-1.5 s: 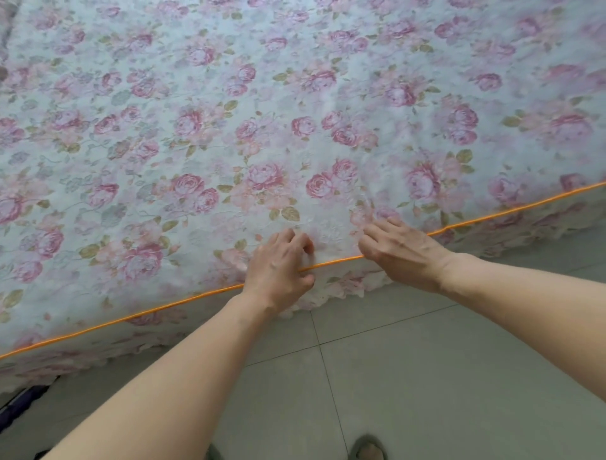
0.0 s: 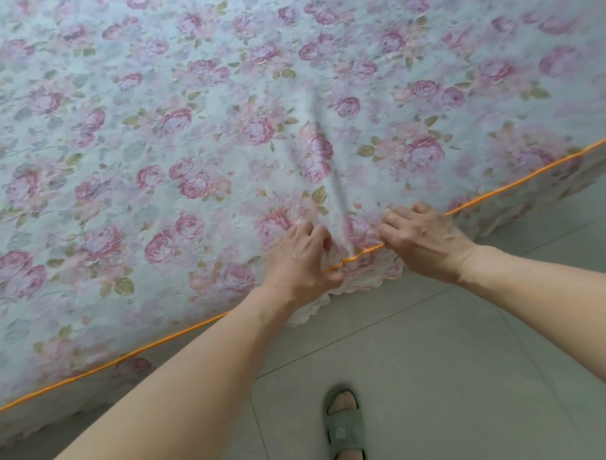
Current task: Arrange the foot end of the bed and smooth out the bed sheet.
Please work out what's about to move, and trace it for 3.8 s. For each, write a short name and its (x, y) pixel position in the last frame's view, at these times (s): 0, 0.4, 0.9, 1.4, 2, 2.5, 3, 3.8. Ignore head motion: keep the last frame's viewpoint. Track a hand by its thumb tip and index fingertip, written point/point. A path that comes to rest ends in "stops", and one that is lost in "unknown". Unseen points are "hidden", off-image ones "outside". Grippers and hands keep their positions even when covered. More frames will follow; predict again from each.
pink floral bed sheet with orange piping: (270, 152) (301, 133) (351, 115) (419, 93) (467, 71) (498, 61) (508, 54) (492, 61)
left hand: (345, 270)/(328, 246) (373, 253)/(355, 234) (418, 228)/(401, 210) (491, 196)/(470, 180) (540, 178)/(527, 160) (600, 157)/(585, 143) outside outside
right hand: (399, 236)/(395, 238) (440, 232)/(439, 215) (474, 212)/(476, 201) (548, 172)/(547, 168) outside outside outside outside

